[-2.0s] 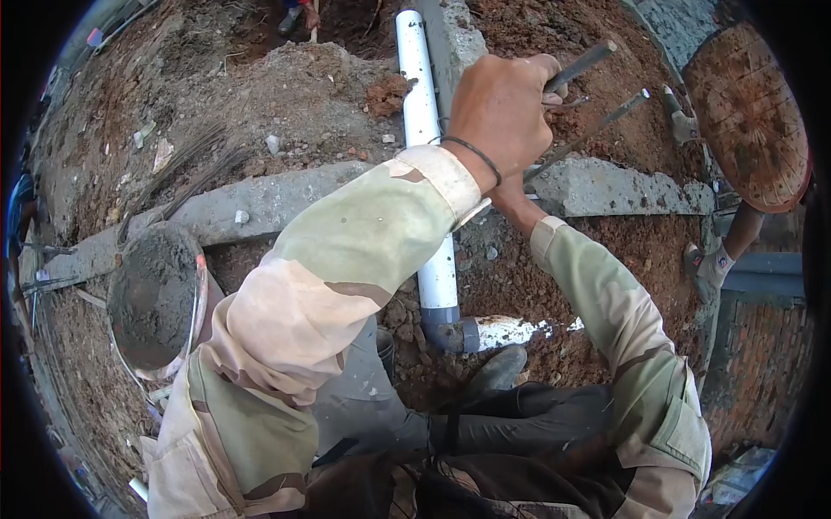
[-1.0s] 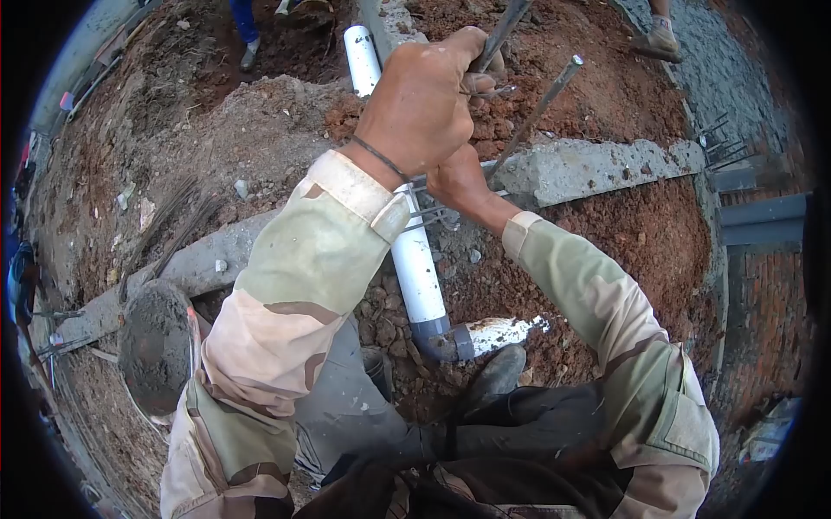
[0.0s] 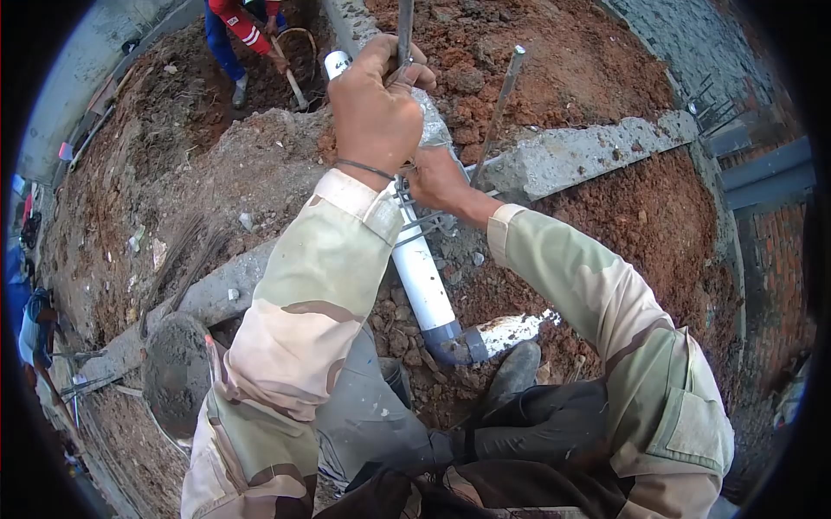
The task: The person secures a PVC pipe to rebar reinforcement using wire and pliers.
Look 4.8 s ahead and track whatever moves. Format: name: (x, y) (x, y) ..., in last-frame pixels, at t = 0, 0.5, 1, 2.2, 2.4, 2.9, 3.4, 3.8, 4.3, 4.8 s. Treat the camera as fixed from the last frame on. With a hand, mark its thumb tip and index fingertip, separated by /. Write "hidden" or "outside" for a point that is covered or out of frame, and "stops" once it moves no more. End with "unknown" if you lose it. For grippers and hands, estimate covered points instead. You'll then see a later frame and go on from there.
long steel rebar rod: (404, 58) (394, 63) (395, 97) (367, 99) (368, 105) (368, 104) (386, 98) (389, 95) (384, 103) (350, 103)
thin tie wire: (396, 75) (389, 68) (382, 62) hidden hidden hidden hidden hidden (360, 152) hidden
left hand: (410, 63)/(417, 60) (399, 63)/(406, 55) (397, 65)/(399, 57) (354, 172)/(350, 162) (368, 179)/(373, 174) (358, 178)/(363, 160) (343, 176)/(356, 145) (337, 152)/(343, 140) (352, 165)/(354, 161) (378, 190)/(385, 183)
right hand: (402, 169)/(408, 166) (450, 293)/(444, 287) (392, 163)/(400, 139) (385, 153)/(391, 147) (386, 151)/(395, 146) (390, 149)/(389, 149) stops

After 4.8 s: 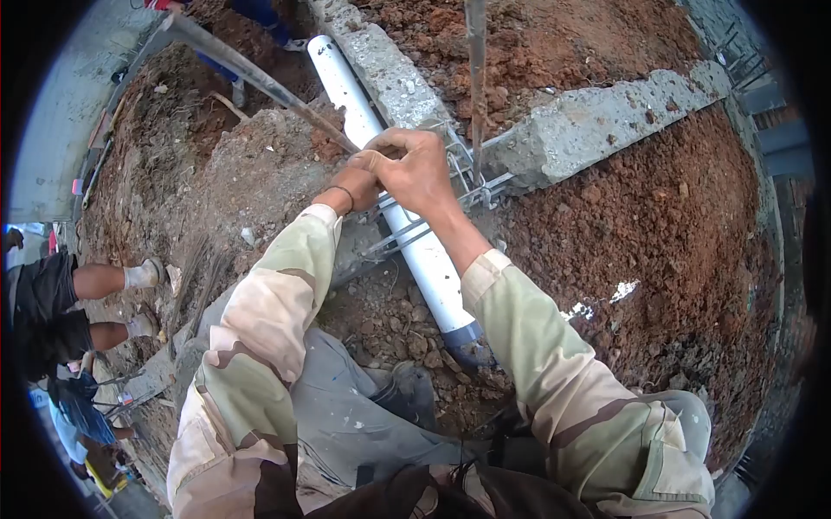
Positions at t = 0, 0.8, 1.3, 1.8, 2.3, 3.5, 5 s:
long steel rebar rod: (301, 109) (294, 128) (358, 97) (367, 100) (334, 113) (315, 109) (322, 103)
thin tie wire: hidden hidden (406, 174) (398, 174) (396, 177) (402, 177) (383, 189)
left hand: (378, 184)/(385, 175) (378, 187)/(377, 176) (402, 186)/(397, 180) (404, 188)/(404, 177) (392, 182)/(396, 172) (385, 181)/(392, 165) (381, 182)/(381, 176)
right hand: (357, 160)/(366, 155) (358, 158)/(377, 157) (412, 190)/(414, 181) (405, 185)/(408, 182) (408, 181)/(408, 179) (409, 187)/(407, 189) (380, 180)/(374, 185)

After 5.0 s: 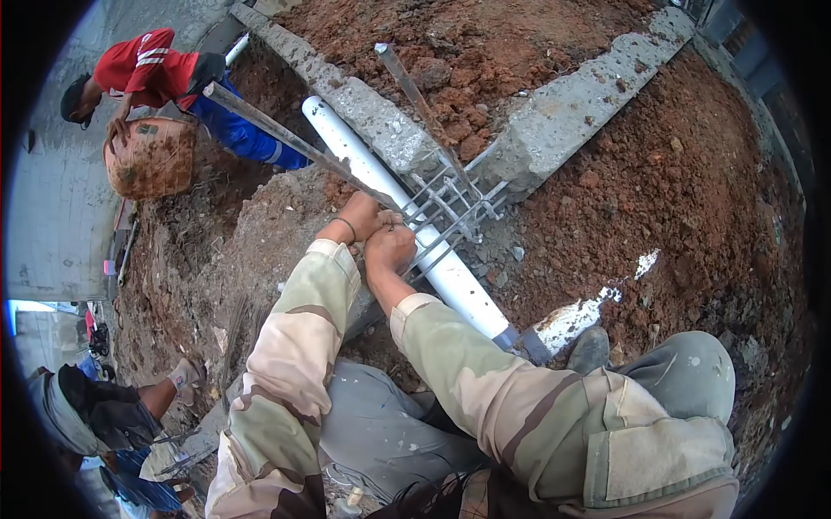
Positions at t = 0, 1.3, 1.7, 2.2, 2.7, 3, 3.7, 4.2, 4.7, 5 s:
long steel rebar rod: (322, 160) (363, 125) (374, 114) (373, 113) (354, 122) (354, 124) (370, 124) (386, 118) (379, 123) (375, 125)
thin tie wire: (393, 223) (388, 212) (392, 212) (398, 210) (406, 210) (401, 210) (392, 205) (393, 213) stops
left hand: (391, 218)/(390, 213) (389, 217)/(391, 207) (388, 219)/(390, 212) (389, 216)/(389, 206) (395, 214)/(396, 212) (390, 217)/(400, 207) (383, 208)/(389, 202) (393, 213)/(392, 226) (379, 214)/(382, 209) (385, 244)/(379, 208)
right hand: (388, 216)/(385, 222) (380, 207)/(390, 202) stops

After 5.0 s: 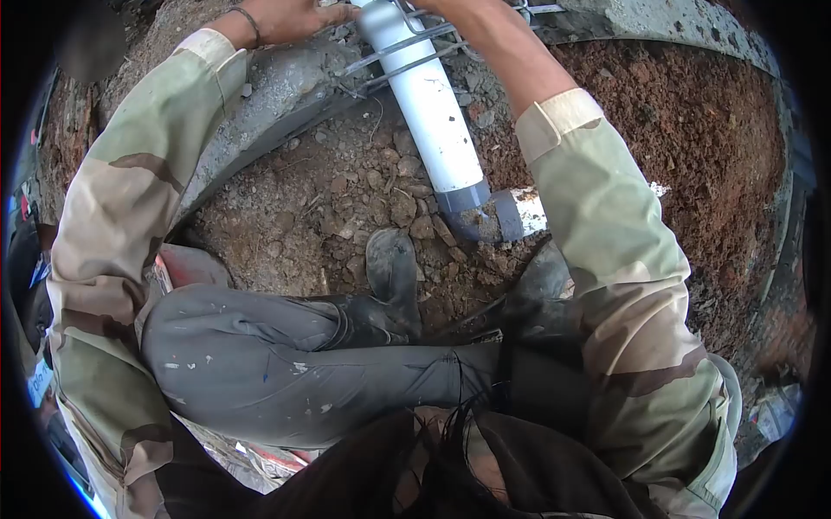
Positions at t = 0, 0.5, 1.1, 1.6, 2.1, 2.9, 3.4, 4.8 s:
metal pincer pliers: hidden hidden hidden hidden hidden (664, 355) (629, 300) hidden
left hand: (353, 13)/outside (369, 489)/(408, 428) (633, 499)/(667, 464) outside/(695, 501) (375, 3)/outside outside outside outside
right hand: outside outside outside outside outside (704, 271)/(708, 273) (587, 332)/(594, 331) unknown

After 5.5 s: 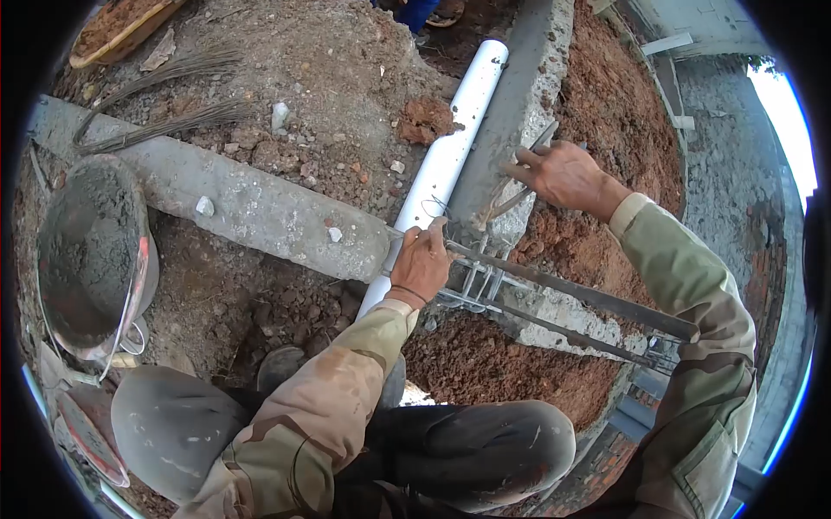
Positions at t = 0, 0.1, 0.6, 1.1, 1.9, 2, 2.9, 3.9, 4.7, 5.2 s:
metal pincer pliers: (517, 188) (491, 195) (453, 190) (467, 198) (479, 210) (476, 210) (472, 210) (483, 208) (486, 209) (474, 215)
left hand: (447, 253)/(443, 218) (445, 252)/(440, 218) (444, 250)/(439, 225) (442, 249)/(441, 233) (444, 248)/(441, 227) (447, 250)/(443, 226) (438, 243)/(435, 213) (441, 250)/(427, 202) (442, 251)/(434, 205) (440, 249)/(425, 202)
right hand: (537, 180)/(514, 163) (517, 178)/(487, 161) (481, 176)/(444, 173) (475, 178)/(474, 173) (505, 186)/(500, 179) (498, 189)/(497, 178) (504, 207)/(523, 183) (504, 205)/(528, 194) (493, 193)/(528, 190) (513, 201)/(523, 183)

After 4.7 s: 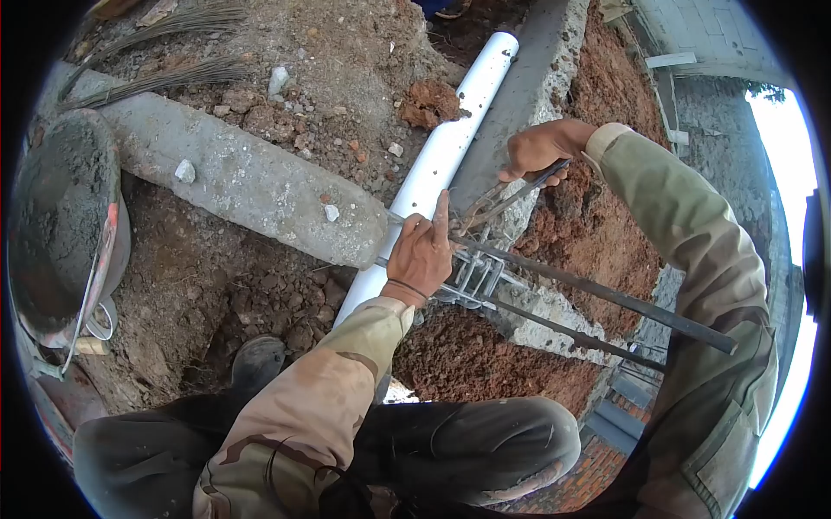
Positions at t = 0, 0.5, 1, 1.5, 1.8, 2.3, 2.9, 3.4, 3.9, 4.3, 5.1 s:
long steel rebar rod: (582, 283) (577, 283) (579, 282) (581, 284) (576, 283) (581, 284) (574, 272) (555, 237) stops
metal pincer pliers: (504, 197) (488, 204) (485, 199) (491, 202) (477, 194) (494, 208) (668, 161) (542, 428) (399, 370) (415, 421) (427, 427)
left hand: (443, 240)/(441, 190) (442, 239)/(433, 186) (438, 239)/(436, 187) (441, 239)/(438, 188) (442, 239)/(437, 188) (441, 239)/(438, 187) (458, 244)/(452, 194) (522, 456)/(523, 386) (374, 327)/(381, 319) (409, 335)/(417, 335) (384, 314)/(391, 312)
right hand: (505, 183)/(542, 183) (524, 194)/(535, 176) (519, 179)/(506, 157) (521, 190)/(528, 164) (514, 165)/(502, 154) (530, 196)/(513, 171) (670, 184)/(676, 215) (541, 458)/(526, 459) (408, 412)/(396, 372) (433, 443)/(412, 440) (435, 443)/(435, 440)

